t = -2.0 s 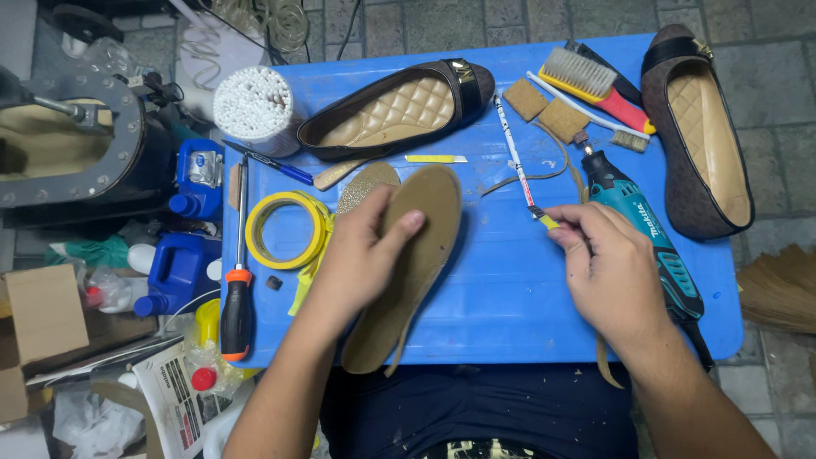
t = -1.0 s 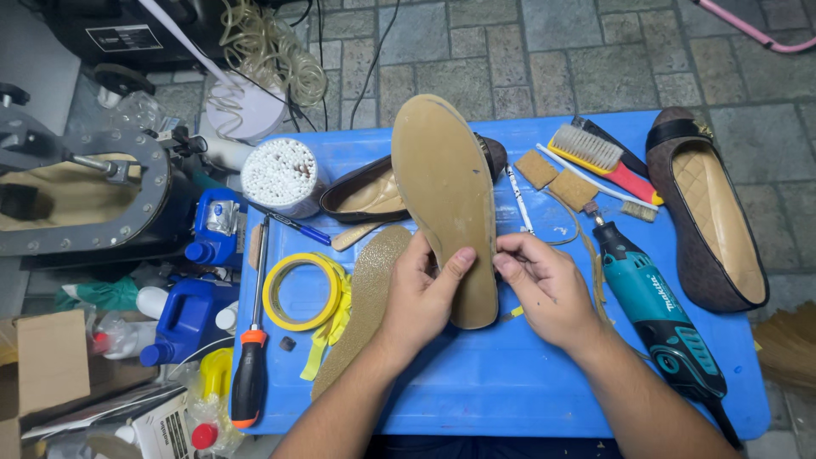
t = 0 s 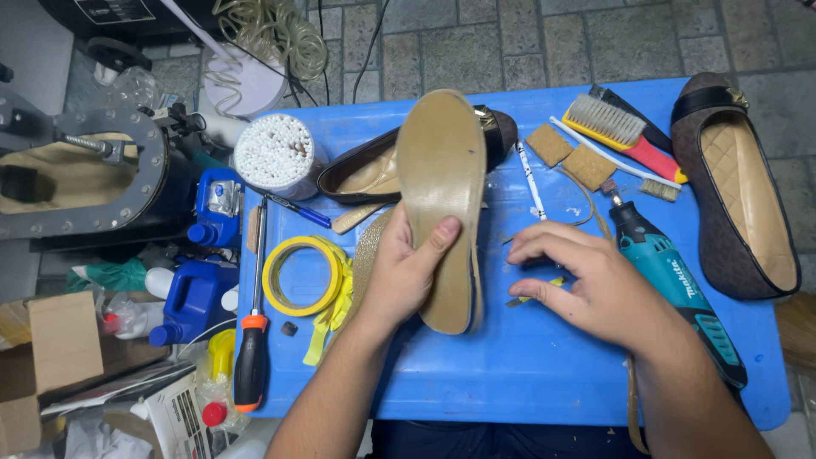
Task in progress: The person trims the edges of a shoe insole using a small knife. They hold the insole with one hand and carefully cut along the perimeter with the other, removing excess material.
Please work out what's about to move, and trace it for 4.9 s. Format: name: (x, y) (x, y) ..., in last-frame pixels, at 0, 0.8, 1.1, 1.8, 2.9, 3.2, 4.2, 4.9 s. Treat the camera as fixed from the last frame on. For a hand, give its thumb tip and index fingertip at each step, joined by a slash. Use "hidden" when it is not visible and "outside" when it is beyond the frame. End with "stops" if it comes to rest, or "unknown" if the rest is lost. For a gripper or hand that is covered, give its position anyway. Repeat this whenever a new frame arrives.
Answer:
smooth tan shoe insole: (444, 208) (441, 195) (440, 196) (432, 186) (458, 220) (469, 213) (466, 215) (481, 225)
small yellow knife: (537, 292) (522, 298) (525, 301) hidden (509, 266) hidden hidden hidden
left hand: (454, 221)/(450, 198) (474, 238)/(457, 206) (468, 231)/(458, 204) (463, 223)/(445, 191) (461, 228)/(472, 214) (482, 251)/(477, 208) (501, 269)/(488, 231) (509, 271)/(498, 230)
right hand: (521, 293)/(520, 264) (537, 320)/(532, 299) (534, 318)/(532, 297) (546, 320)/(543, 309) (513, 271)/(524, 260) (520, 267)/(522, 256) (529, 267)/(533, 265) (530, 263)/(534, 262)

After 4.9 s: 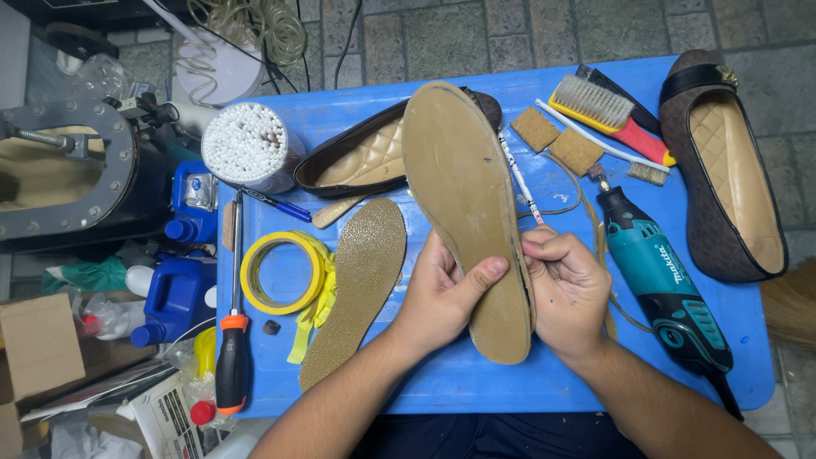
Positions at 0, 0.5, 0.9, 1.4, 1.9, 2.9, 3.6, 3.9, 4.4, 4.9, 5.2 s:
smooth tan shoe insole: (469, 217) (470, 220) (473, 223) (462, 220) (459, 224) (462, 237) (472, 248) (469, 251) (459, 227) (472, 265) (474, 264)
left hand: (498, 264)/(488, 222) (501, 265)/(490, 222) (504, 265)/(495, 222) (491, 261)/(479, 222) (486, 255)/(483, 228) (496, 264)/(499, 250) (504, 270)/(507, 256) (506, 273)/(506, 253) (490, 261)/(489, 241) stops

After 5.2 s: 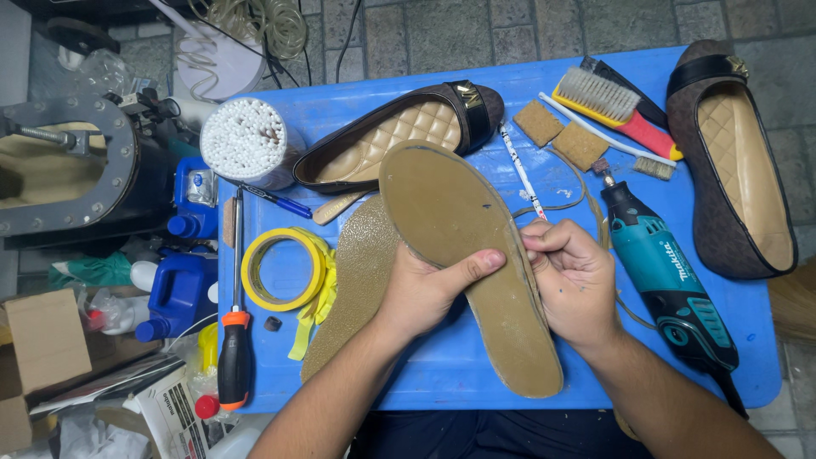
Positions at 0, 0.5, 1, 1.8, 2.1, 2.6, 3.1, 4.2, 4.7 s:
smooth tan shoe insole: (474, 261) (480, 268) (483, 274) (491, 283) (478, 268) (479, 280) (482, 285) (486, 294) (487, 294)
left hand: (496, 258)/(494, 239) (502, 265)/(500, 242) (508, 273)/(506, 242) (511, 284)/(515, 252) (486, 254)/(486, 235) (494, 264)/(495, 248) (499, 271)/(500, 256) (508, 282)/(508, 261) (508, 285)/(506, 262)

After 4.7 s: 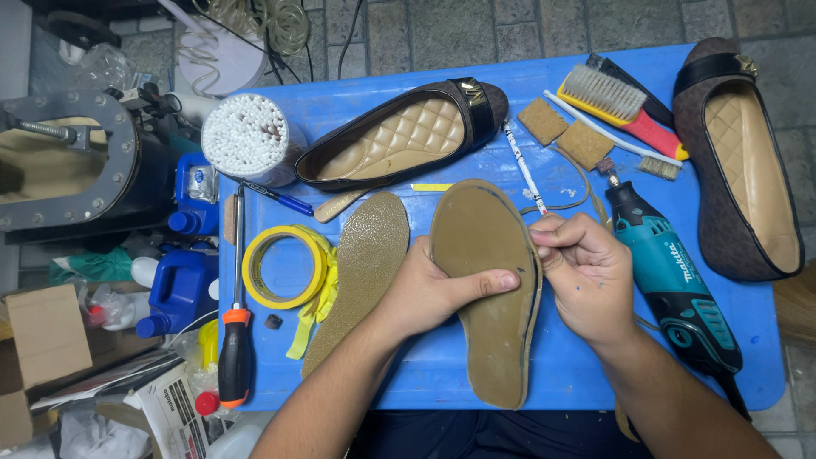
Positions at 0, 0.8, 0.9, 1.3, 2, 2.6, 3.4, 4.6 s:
smooth tan shoe insole: (490, 291) (487, 303) (488, 303) (488, 307) (489, 310) (484, 309) (490, 308) (483, 309)
left hand: (511, 282)/(509, 259) (501, 269)/(501, 260) (501, 271)/(504, 262) (504, 273)/(506, 264) (506, 279)/(508, 268) (484, 258)/(473, 234) (491, 254)/(478, 234) (490, 259)/(476, 228)
right hand: (535, 248)/(541, 247) (527, 258)/(531, 258) (526, 258)/(531, 258) (525, 257)/(530, 259) (527, 256)/(533, 258) (517, 259)/(517, 255) (522, 252)/(521, 250) (520, 255)/(513, 244)

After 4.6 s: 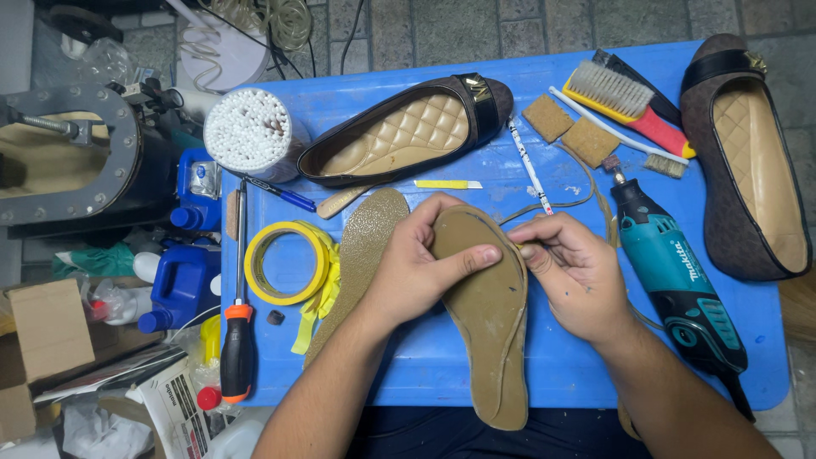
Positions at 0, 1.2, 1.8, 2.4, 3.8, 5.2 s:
smooth tan shoe insole: (486, 305) (455, 305) (454, 283) (464, 284) (471, 284) (485, 297)
small yellow knife: hidden (511, 248) (524, 269) (506, 234) (498, 221) (511, 240)
left hand: (494, 254)/(479, 223) (488, 243)/(487, 228) (466, 213)/(455, 195) (467, 212)/(454, 201) (465, 214)/(452, 201) (485, 235)/(478, 219)
right hand: (524, 250)/(517, 239) (521, 231)/(516, 235) (531, 278)/(519, 259) (508, 245)/(521, 222) (511, 246)/(502, 228) (520, 245)/(516, 237)

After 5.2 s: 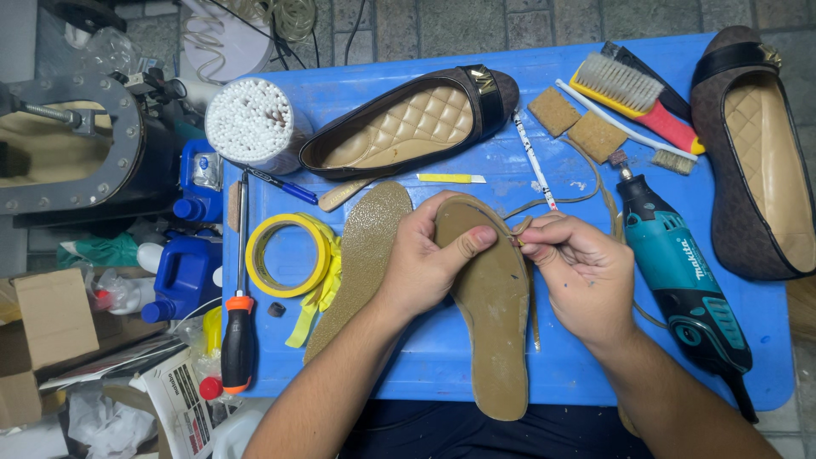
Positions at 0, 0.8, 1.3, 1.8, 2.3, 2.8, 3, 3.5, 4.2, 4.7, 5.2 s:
small yellow knife: (518, 240) (520, 244) hidden hidden hidden (526, 231) (521, 227) (520, 224) (517, 220) (518, 223) (512, 219)
left hand: (491, 234)/(485, 217) (500, 242)/(490, 221) (501, 247)/(494, 226) (507, 252)/(499, 231) (509, 257)/(501, 235) (502, 241)/(497, 221) (491, 227)/(486, 206) (491, 226)/(478, 204) (492, 226)/(479, 202) (493, 227)/(482, 206) (490, 225)/(474, 204)
right hand: (527, 244)/(523, 236) (527, 248)/(526, 242) (529, 247)/(529, 243) (531, 244)/(531, 244) (533, 241)/(533, 241) (539, 242)/(538, 234) (535, 244)/(529, 230) (534, 238)/(534, 222) (529, 231)/(536, 218) (531, 233)/(535, 220) (522, 240)/(525, 226)

